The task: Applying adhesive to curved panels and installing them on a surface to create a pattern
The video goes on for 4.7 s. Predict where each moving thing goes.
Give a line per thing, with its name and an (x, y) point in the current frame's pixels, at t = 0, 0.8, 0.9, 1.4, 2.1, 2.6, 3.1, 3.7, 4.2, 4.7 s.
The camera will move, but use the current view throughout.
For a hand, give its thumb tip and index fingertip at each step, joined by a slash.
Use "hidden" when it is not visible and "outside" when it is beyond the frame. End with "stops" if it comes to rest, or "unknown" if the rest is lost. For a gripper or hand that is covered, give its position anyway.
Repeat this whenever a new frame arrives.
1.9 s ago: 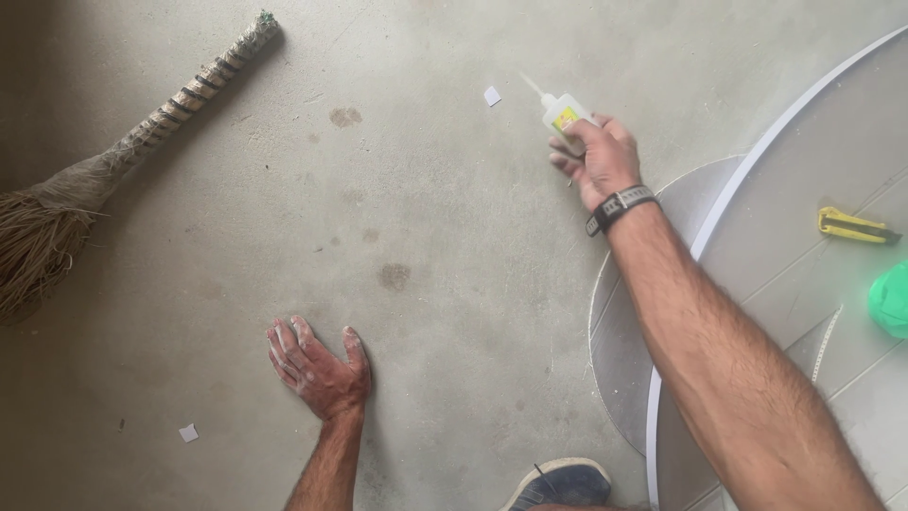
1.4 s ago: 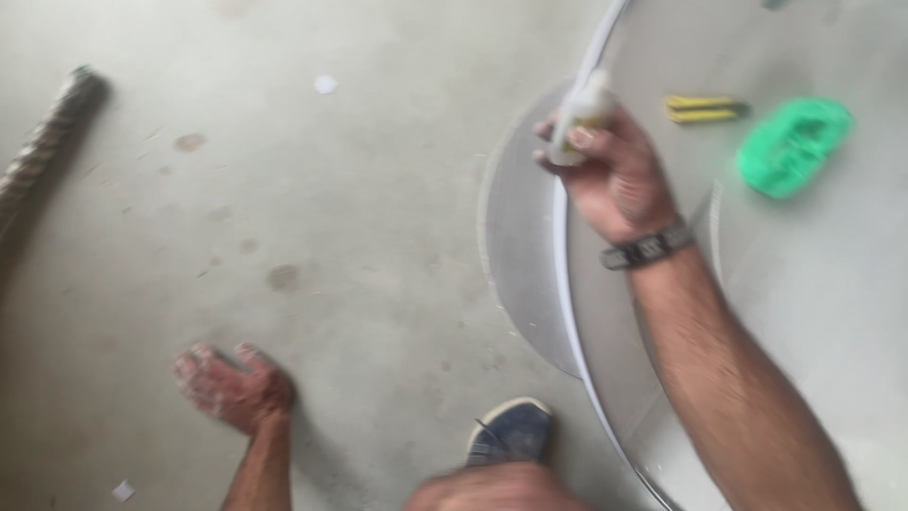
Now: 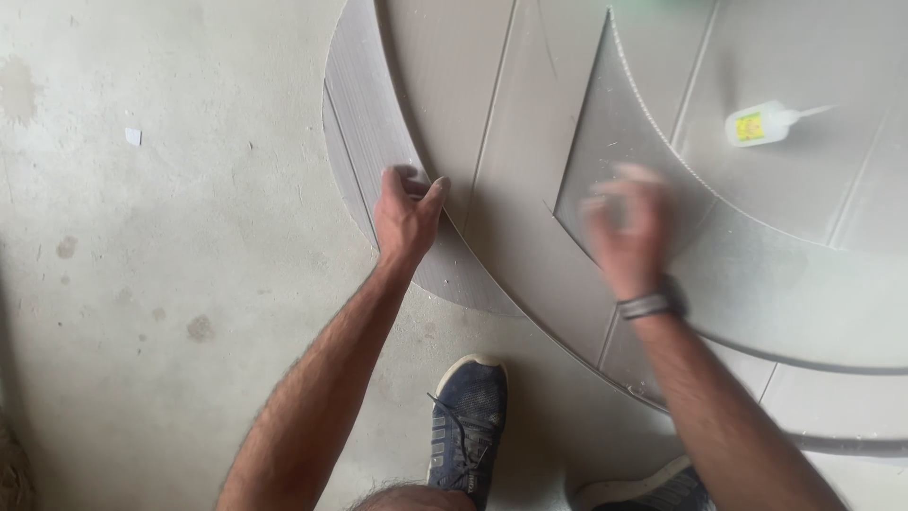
left hand: (442, 185)/(415, 176) (422, 168)/(412, 151) (421, 169)/(415, 155) (428, 167)/(414, 159) (421, 166)/(414, 159) (424, 166)/(415, 157) (421, 165)/(412, 153) (418, 164)/(412, 156) (425, 165)/(415, 157) (427, 165)/(416, 157)
right hand: (598, 196)/(608, 185) (506, 203)/(473, 179) (506, 203)/(472, 178) (499, 196)/(472, 179) outside (694, 22)/(703, 19) (696, 18)/(706, 24) outside (420, 133)/(426, 127) (430, 135)/(424, 125)

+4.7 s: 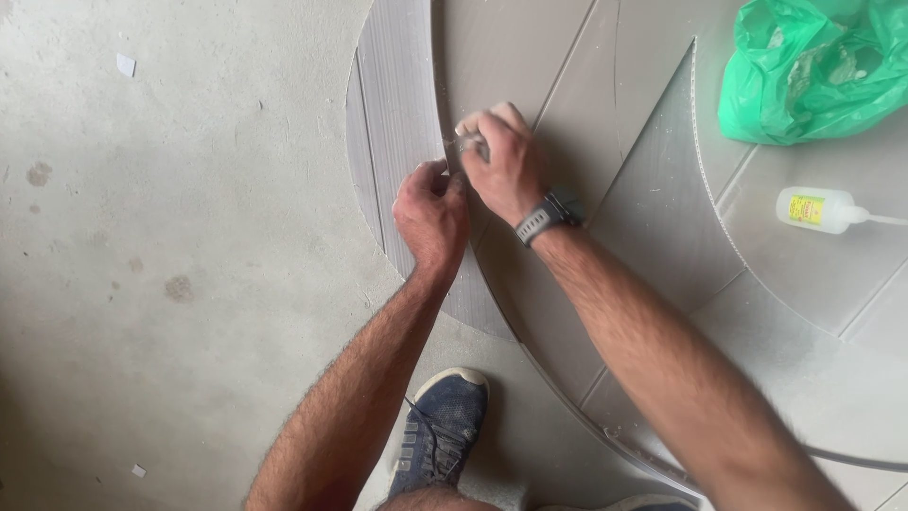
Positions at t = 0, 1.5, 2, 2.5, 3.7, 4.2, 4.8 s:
white glue bottle with yellow label: (817, 210) (817, 210) (817, 210) (817, 210) (525, 165) stops
right hand: (470, 147)/(465, 135) (457, 155)/(445, 132) (507, 150)/(502, 133) (795, 225)/(862, 230) (532, 173)/(533, 158) stops

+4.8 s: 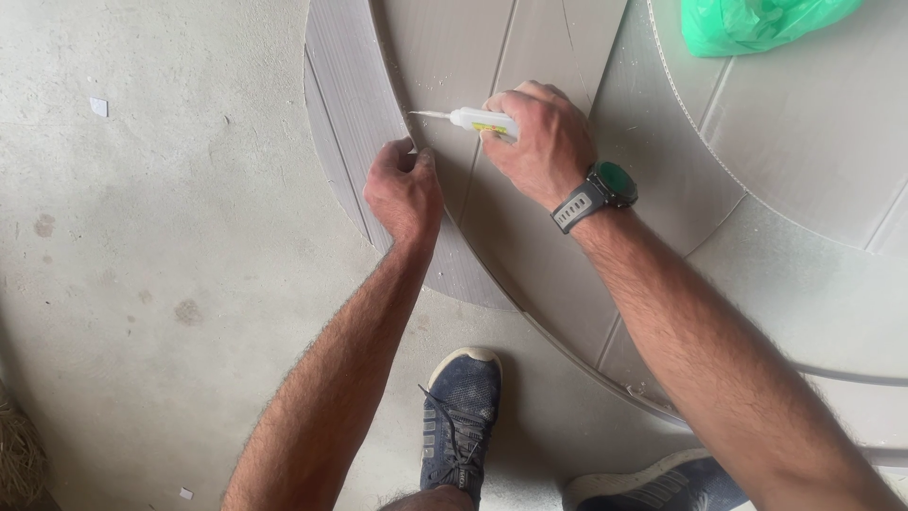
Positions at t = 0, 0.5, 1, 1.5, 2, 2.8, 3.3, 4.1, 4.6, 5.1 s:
white glue bottle with yellow label: (485, 122) (484, 133) (524, 114) (804, 84) (823, 109) stops
left hand: (422, 155)/(423, 146) (423, 153)/(421, 146) (424, 154)/(423, 146) (424, 153)/(421, 143) (420, 153)/(419, 143) (430, 152)/(419, 139) (428, 153)/(420, 141) (432, 178)/(428, 170) (439, 209)/(431, 181) (442, 202)/(431, 181)
right hand: (493, 131)/(493, 120) (492, 141)/(495, 129) (517, 132)/(525, 108) (789, 93)/(826, 87) (787, 146)/(829, 143) (447, 151)/(448, 112) (505, 211)/(502, 180) (523, 214)/(506, 180) (521, 229)/(485, 189) (524, 229)/(484, 188)

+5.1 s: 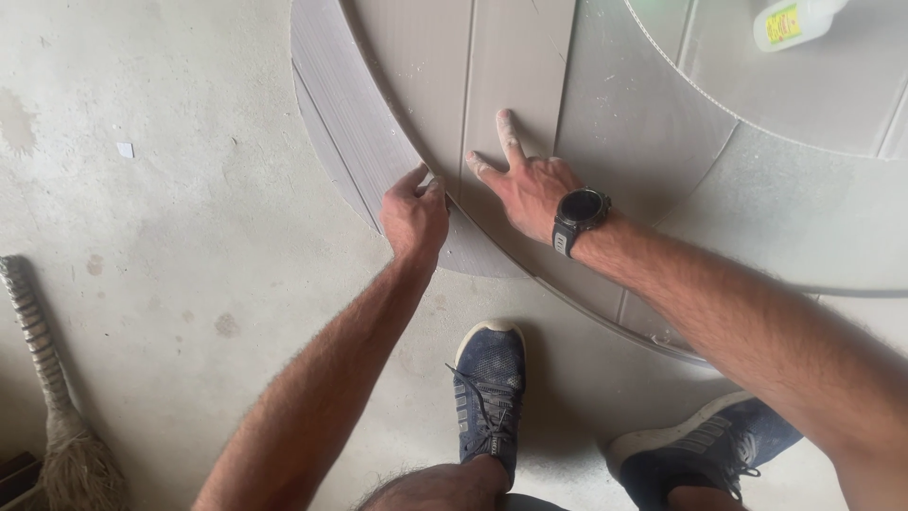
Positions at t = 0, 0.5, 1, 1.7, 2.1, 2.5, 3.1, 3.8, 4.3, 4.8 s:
right hand: (517, 195)/(474, 162) (518, 194)/(476, 161) outside (590, 3)/(587, 4) (541, 55)/(538, 56) (438, 159)/(446, 159) (468, 162)/(450, 153) (457, 150)/(436, 151) (458, 152)/(444, 159) (448, 139)/(432, 145)

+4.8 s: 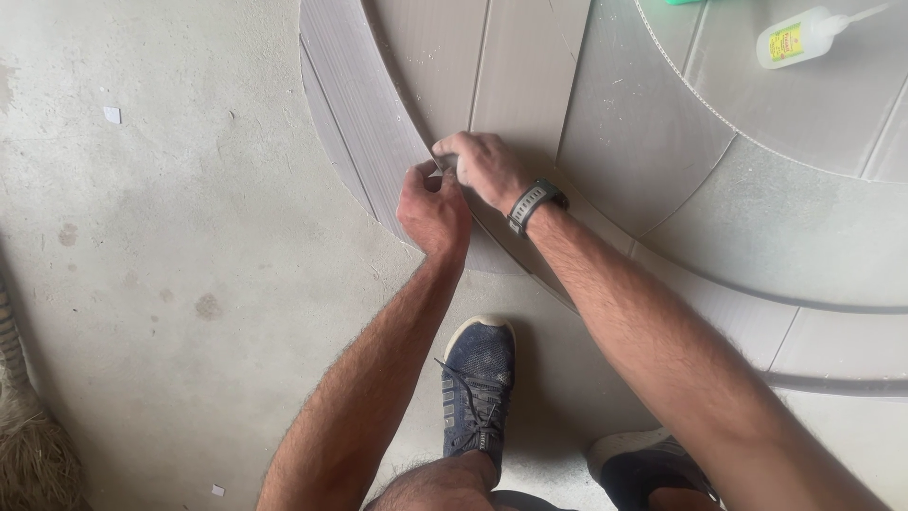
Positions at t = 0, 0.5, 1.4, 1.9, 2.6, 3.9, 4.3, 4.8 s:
white glue bottle with yellow label: (796, 38) (796, 38) (796, 38) (796, 38) (796, 38) (658, 98) (534, 166) (528, 164)
right hand: (451, 136)/(432, 142) (464, 157)/(444, 155) (451, 165)/(442, 156) (458, 155)/(444, 149) (456, 141)/(439, 139) (646, 113)/(666, 88) (530, 174)/(533, 154) (526, 171)/(529, 151)

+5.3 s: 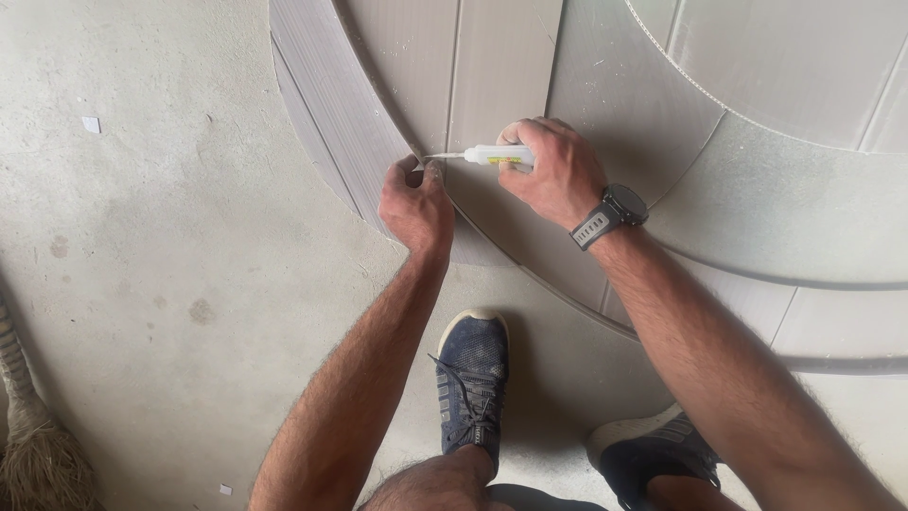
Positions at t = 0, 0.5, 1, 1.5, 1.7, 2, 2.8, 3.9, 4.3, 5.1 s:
white glue bottle with yellow label: (499, 156) (499, 148) (495, 146) (495, 146) (492, 149) (496, 147) (494, 145) (829, 24) stops
left hand: (432, 166)/(415, 157) (432, 167)/(416, 158) (432, 166)/(416, 158) (432, 167)/(415, 157) (431, 166)/(416, 158) (432, 167)/(416, 159) (431, 166)/(416, 158) (427, 163)/(420, 159) (401, 167)/(414, 194) (401, 172)/(415, 164)
right hand: (506, 165)/(508, 142) (505, 157)/(506, 136) (501, 154)/(502, 132) (501, 155)/(503, 133) (499, 158)/(501, 136) (502, 156)/(503, 134) (497, 154)/(502, 132) (804, 35)/(849, 20) (826, 69)/(837, 99) (438, 164)/(438, 154)

